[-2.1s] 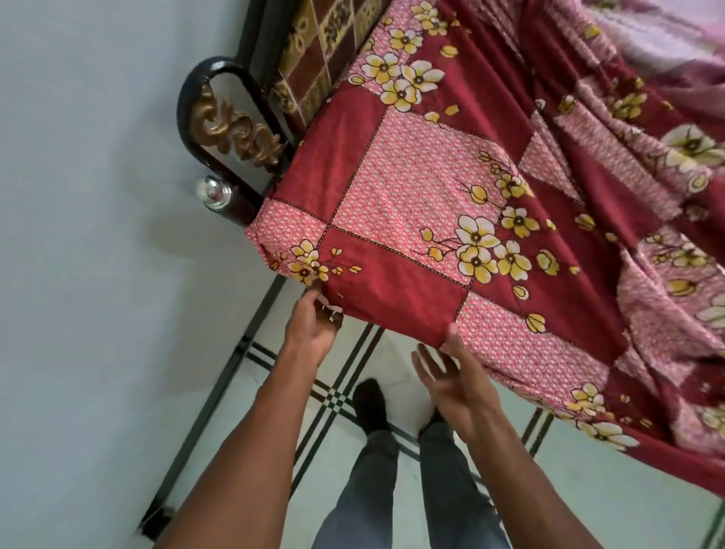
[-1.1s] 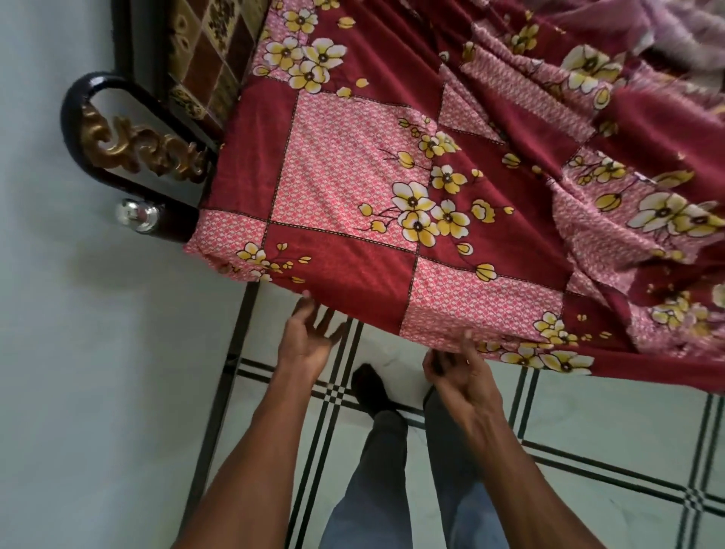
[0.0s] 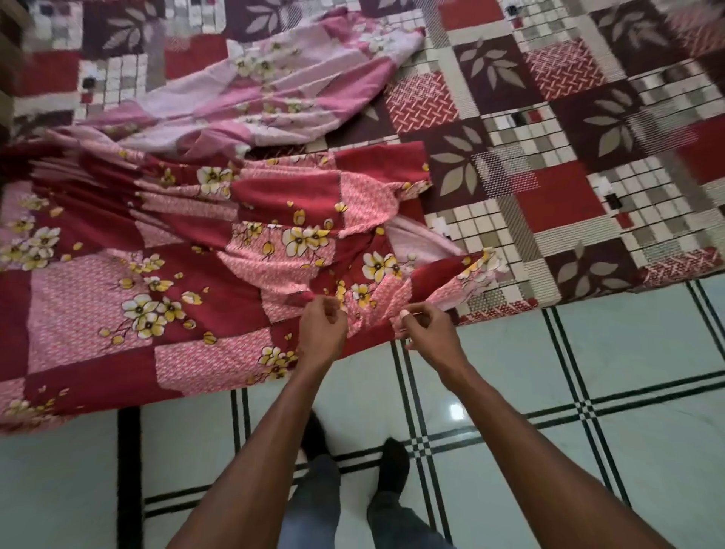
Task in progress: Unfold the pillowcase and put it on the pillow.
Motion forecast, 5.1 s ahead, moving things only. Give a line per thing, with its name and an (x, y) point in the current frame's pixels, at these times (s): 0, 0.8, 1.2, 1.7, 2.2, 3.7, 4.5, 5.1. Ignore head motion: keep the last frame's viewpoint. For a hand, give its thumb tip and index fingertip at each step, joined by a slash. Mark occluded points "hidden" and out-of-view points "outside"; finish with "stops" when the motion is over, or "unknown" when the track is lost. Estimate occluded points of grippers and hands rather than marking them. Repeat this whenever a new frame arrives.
red and pink floral bedsheet: (221, 238) (271, 187) (332, 132) (325, 130) (295, 146) (277, 171) (287, 160) (263, 138)
left hand: (341, 310)/(339, 305) (358, 184)/(348, 186) (511, 139)/(506, 140) (366, 144)/(356, 158) (354, 107)/(354, 110) (185, 126)/(180, 125) (206, 79)/(210, 77) (289, 72)/(279, 75)
right hand: (405, 312)/(402, 313) (464, 177)/(459, 185) (483, 110)/(465, 143) (523, 147)/(510, 159) (473, 107)/(466, 122) (244, 80)/(238, 89) (285, 72)/(290, 78) (353, 67)/(355, 57)

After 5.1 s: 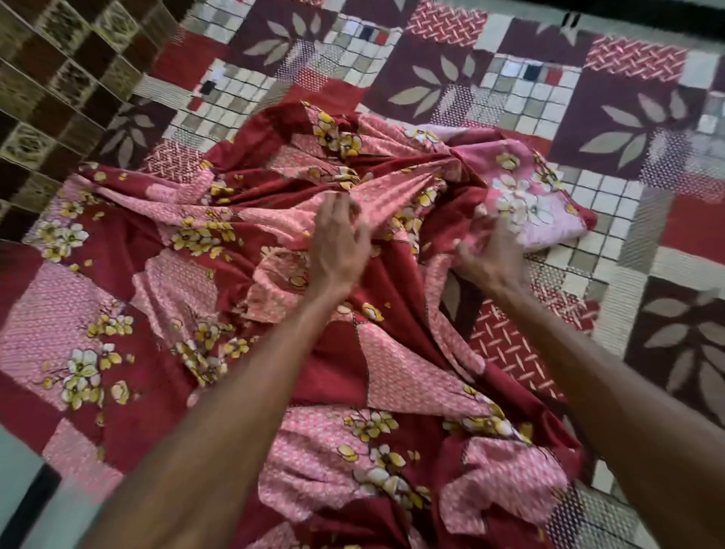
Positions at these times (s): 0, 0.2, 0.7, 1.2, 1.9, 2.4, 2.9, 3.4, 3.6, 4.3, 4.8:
red and pink floral bedsheet: (272, 289) (297, 312) (354, 374) (467, 531) outside outside outside outside outside outside outside
left hand: (361, 219)/(352, 210) (454, 276)/(433, 257) (610, 344)/(591, 332) outside outside outside outside outside outside outside outside
right hand: (457, 246)/(474, 229) (447, 311)/(487, 283) (575, 483)/(567, 459) outside outside outside outside outside outside outside outside

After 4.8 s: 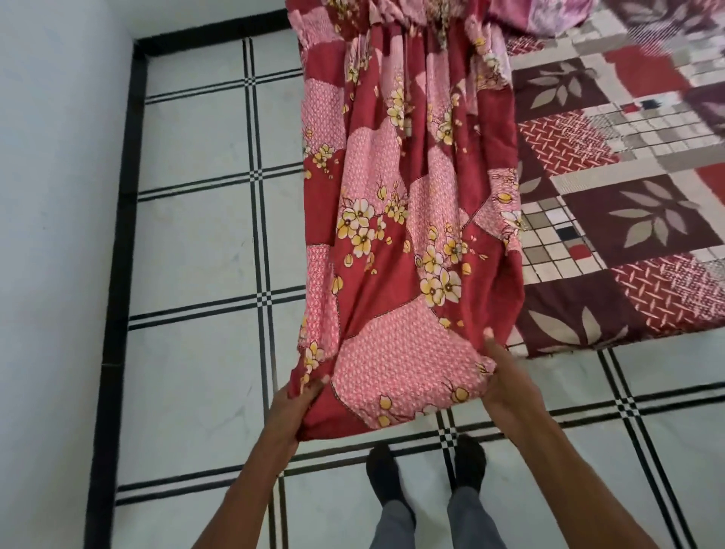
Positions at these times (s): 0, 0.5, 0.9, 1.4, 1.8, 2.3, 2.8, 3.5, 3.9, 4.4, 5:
red and pink floral bedsheet: (408, 209) (410, 229) (408, 235) (425, 222) (451, 206) (484, 178) (500, 147) (533, 157) (626, 150) (638, 156) (614, 180)
left hand: (329, 378)/(320, 369) (321, 372)/(311, 369) (320, 392)/(314, 394) (391, 348)/(381, 332) (494, 347)/(480, 331) (605, 271)/(577, 256) (660, 268)/(660, 270) (698, 216)/(686, 214) outside outside outside
right hand: (483, 333)/(470, 334) (519, 397)/(519, 392) (527, 354)/(523, 354) (537, 361)/(540, 370) (582, 384)/(581, 387) (646, 315)/(640, 312) (640, 207)/(636, 206) outside/(722, 295) outside outside outside

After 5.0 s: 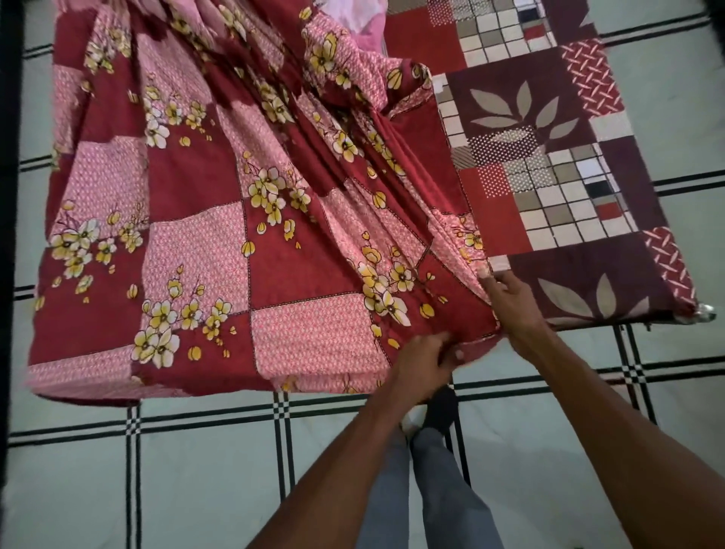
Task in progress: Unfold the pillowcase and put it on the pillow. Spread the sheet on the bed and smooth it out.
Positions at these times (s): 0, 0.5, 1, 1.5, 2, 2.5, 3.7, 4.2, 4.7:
red and pink floral bedsheet: (255, 204) (271, 182) (233, 189) (233, 189) (233, 189) (233, 189) (233, 189) (242, 186) (281, 173)
left hand: (461, 351)/(455, 351) (499, 290)/(501, 302) outside outside outside outside outside outside outside
right hand: (482, 269)/(478, 280) (553, 278)/(545, 281) outside outside outside outside outside outside outside

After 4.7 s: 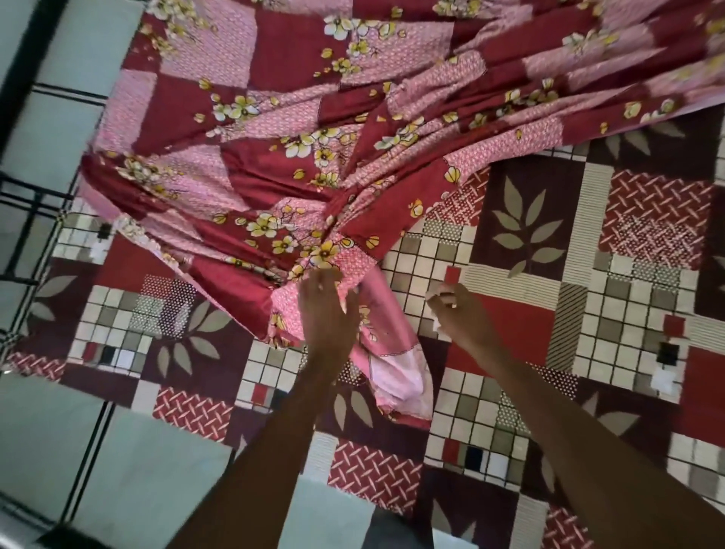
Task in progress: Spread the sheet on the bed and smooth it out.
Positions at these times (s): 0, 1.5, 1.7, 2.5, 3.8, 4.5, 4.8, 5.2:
red and pink floral bedsheet: (328, 153) hidden (352, 194) (359, 190) (364, 185) (382, 175) (373, 184) (375, 175)

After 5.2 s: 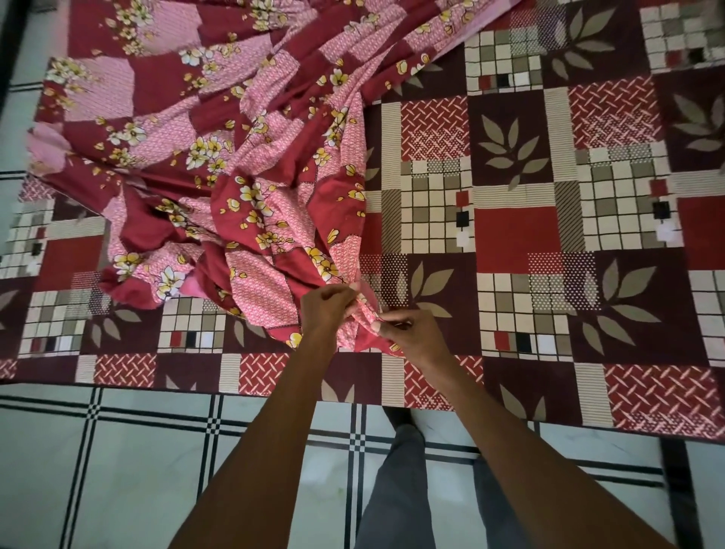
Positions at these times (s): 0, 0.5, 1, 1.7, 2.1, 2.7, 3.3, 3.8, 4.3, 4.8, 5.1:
red and pink floral bedsheet: (238, 153) (266, 158) (402, 176) (586, 197) (612, 198) (651, 216) (662, 213) (639, 229) (634, 246) (601, 266) (631, 269)
left hand: (358, 287)/(354, 291) (442, 354)/(458, 346) (528, 318)/(539, 326) (720, 340)/outside outside outside outside outside (691, 439)/(673, 415) (629, 487)/(646, 491) outside
right hand: (373, 326)/(375, 315) (418, 274)/(410, 279) (637, 320)/(620, 307) outside outside outside outside outside outside outside outside

